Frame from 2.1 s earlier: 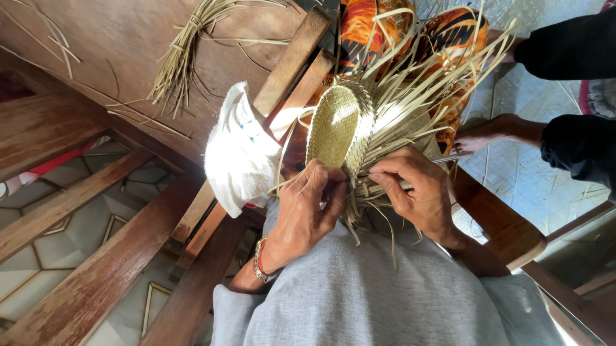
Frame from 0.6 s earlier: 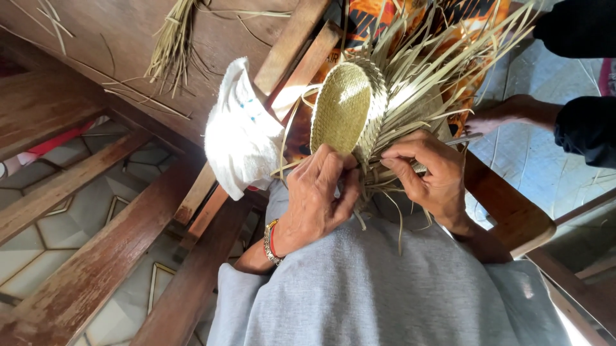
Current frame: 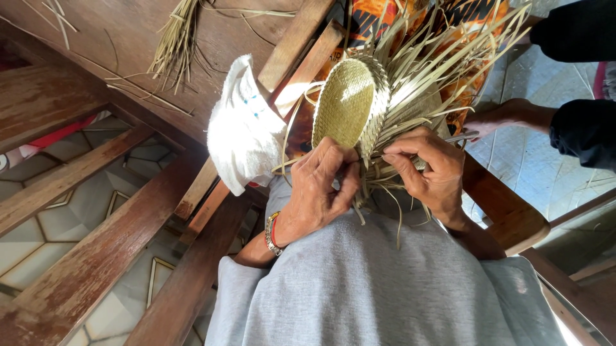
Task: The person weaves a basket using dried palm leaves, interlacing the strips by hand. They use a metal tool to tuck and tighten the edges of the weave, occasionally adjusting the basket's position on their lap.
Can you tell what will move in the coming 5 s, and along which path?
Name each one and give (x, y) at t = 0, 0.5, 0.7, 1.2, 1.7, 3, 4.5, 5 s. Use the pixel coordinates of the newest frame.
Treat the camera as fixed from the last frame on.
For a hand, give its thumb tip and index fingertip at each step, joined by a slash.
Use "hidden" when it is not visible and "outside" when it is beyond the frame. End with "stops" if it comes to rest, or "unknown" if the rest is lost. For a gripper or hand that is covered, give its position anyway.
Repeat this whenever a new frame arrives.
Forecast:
thin metal tool: (450, 139) (448, 143) (447, 143) (449, 140) (450, 141) (445, 139) stops
left hand: (356, 162)/(353, 166) (355, 160)/(356, 163) (354, 159)/(354, 161) (357, 158)/(356, 160) (358, 156)/(356, 159) (373, 191)/(361, 179) (348, 158)/(347, 163) (350, 157)/(351, 159)

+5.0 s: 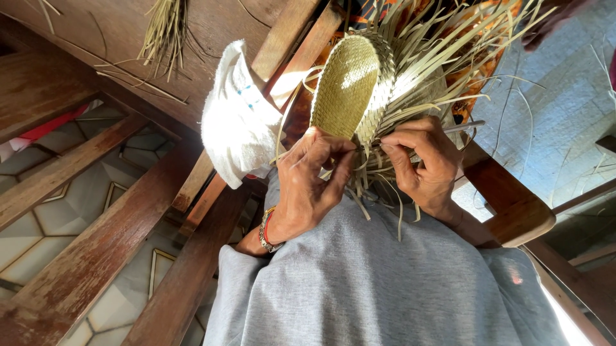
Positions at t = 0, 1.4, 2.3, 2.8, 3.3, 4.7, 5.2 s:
woven palm leaf basket: (379, 93) (381, 93) (383, 95) (387, 97) (396, 116) (386, 149) (390, 138)
thin metal tool: (452, 128) (470, 125) (495, 148) (499, 156) (516, 192) (483, 194) (463, 145)
left hand: (352, 150)/(353, 152) (365, 150)/(362, 151) (365, 146)/(358, 158) (356, 138)/(348, 145) (365, 140)/(356, 156) (356, 172)/(335, 177) (359, 171)/(338, 172)
right hand: (387, 137)/(385, 140) (403, 133)/(373, 133) (439, 134)/(408, 122) (445, 133)/(411, 119) (425, 164)/(415, 155) (385, 161)/(371, 163) (394, 141)/(380, 141)

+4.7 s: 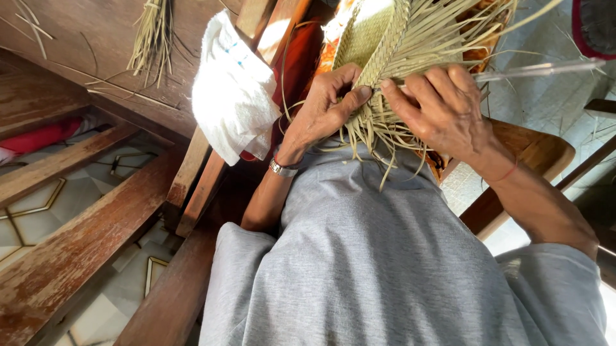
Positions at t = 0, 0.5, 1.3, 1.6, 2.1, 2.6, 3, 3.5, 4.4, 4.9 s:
woven palm leaf basket: (397, 58) (397, 57) (401, 28) (399, 21) (397, 11) (391, 21) stops
thin metal tool: (501, 75) (467, 53) (454, 37) (450, 33) (445, 30) (446, 29) (446, 31) (443, 42) (442, 43) (446, 39)
left hand: (372, 86)/(352, 102) (374, 87)/(353, 99) (365, 51)/(363, 63) (355, 27)/(360, 32) outside/(357, 17) (339, 65)/(344, 38) (360, 52)/(359, 54) (360, 53)/(361, 59) (364, 46)/(363, 47) (365, 56)/(364, 52)
right hand: (397, 82)/(384, 79) (400, 72)/(386, 75) (395, 49)/(376, 53) (394, 47)/(377, 48) (393, 42)/(378, 43) (400, 40)/(379, 38) (396, 44)/(379, 42) (386, 54)/(382, 50) (387, 51)/(383, 51) (391, 47)/(386, 48)

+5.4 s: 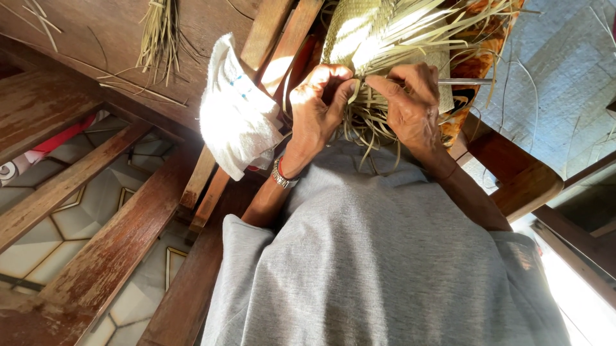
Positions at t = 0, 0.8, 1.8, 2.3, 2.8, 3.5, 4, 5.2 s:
woven palm leaf basket: (385, 50) (389, 52) (388, 57) (387, 58) (386, 57) (385, 59) stops
thin metal tool: (445, 82) (464, 84) (455, 89) (454, 88) (459, 89) (459, 90) (466, 92) (498, 107)
left hand: (354, 81)/(348, 75) (359, 87)/(361, 71) (351, 82)/(356, 81) (351, 88)/(350, 94) (343, 85)/(350, 87) (347, 91)/(346, 95) (352, 97)/(347, 102) (366, 94)/(349, 100)
right hand: (389, 77)/(374, 72) (408, 75)/(386, 73) (410, 83)/(381, 77) (406, 83)/(380, 78) (407, 86)/(385, 74) (409, 85)/(383, 78) (421, 86)/(397, 75) (447, 68)/(435, 57)

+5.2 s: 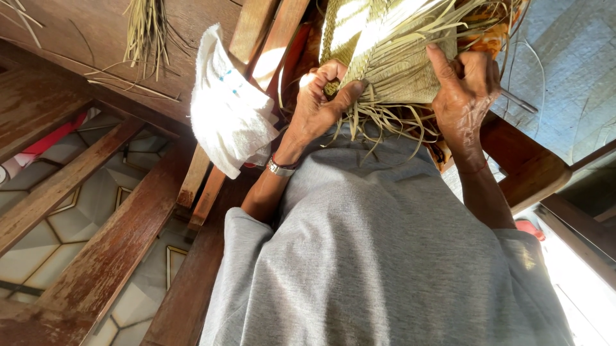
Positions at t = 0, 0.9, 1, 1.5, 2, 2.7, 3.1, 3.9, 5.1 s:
woven palm leaf basket: (385, 48) (381, 50) (380, 51) (389, 50) (491, 47) (396, 108) (393, 89) (369, 85) (367, 85)
thin metal tool: (502, 93) (465, 68) (465, 65) (499, 79) hidden hidden hidden (532, 87) (483, 56)
left hand: (361, 84)/(343, 90) (358, 78)/(346, 92) (358, 78)/(341, 94) (364, 66)/(357, 81) (465, 38)/(469, 5) (396, 121)/(387, 125) (370, 119)/(371, 122) (349, 102)/(357, 95) (347, 104)/(352, 100)
right hand: (448, 52)/(435, 41) (398, 56)/(394, 66) (405, 61)/(395, 72) (427, 47)/(426, 50) (485, 141)/(481, 133) (447, 104)/(450, 90) (444, 103)/(449, 80) (441, 83)/(390, 83) (393, 77)/(392, 85)

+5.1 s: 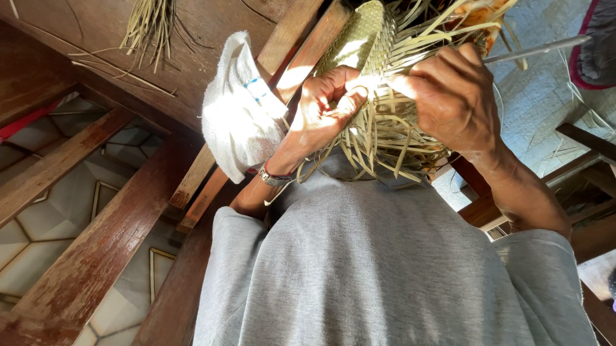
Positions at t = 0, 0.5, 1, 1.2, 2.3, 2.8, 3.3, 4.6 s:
woven palm leaf basket: (385, 75) (389, 69) (388, 66) (390, 63) (373, 64) (382, 66) (379, 69) (386, 70)
thin metal tool: (491, 61) (477, 69) (476, 71) (476, 72) (465, 67) (476, 66) (488, 51) (494, 46)
left hand: (366, 90)/(369, 88) (370, 94)/(370, 62) (372, 81)/(375, 70) (358, 65)/(367, 75) (289, 6)/outside (343, 70)/(355, 47) (377, 100)/(374, 89) (354, 72)/(360, 76)
right hand: (409, 71)/(405, 79) (413, 74)/(404, 74) (407, 75)/(396, 76) (408, 73)/(395, 77) (405, 70)/(378, 76) (389, 85)/(393, 72) (398, 66)/(393, 66) (409, 96)/(410, 87)

